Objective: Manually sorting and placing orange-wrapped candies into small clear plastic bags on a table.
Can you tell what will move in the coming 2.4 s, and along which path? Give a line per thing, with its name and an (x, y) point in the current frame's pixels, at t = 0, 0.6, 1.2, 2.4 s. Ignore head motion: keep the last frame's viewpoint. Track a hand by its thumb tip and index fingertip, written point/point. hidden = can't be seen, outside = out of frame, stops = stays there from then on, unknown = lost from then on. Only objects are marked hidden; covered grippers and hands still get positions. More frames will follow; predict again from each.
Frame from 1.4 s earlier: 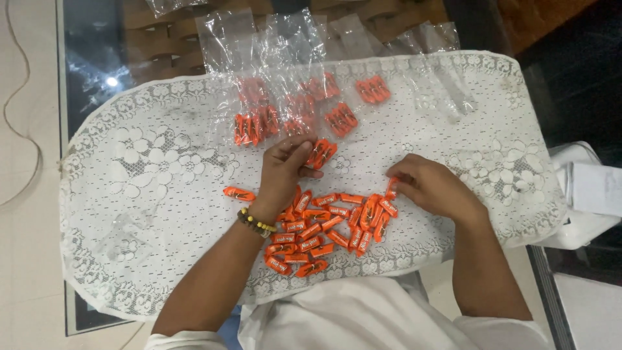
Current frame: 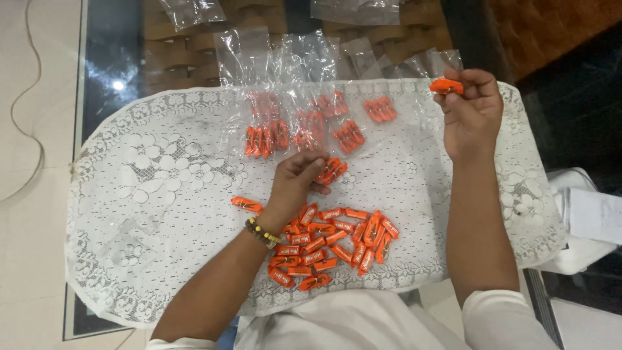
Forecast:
orange wrapped candy: (446, 87) (436, 97) (440, 93) (423, 120)
right hand: (449, 94)/(464, 77) (436, 102)/(455, 83) (444, 100)/(452, 86) (424, 125)/(427, 109)

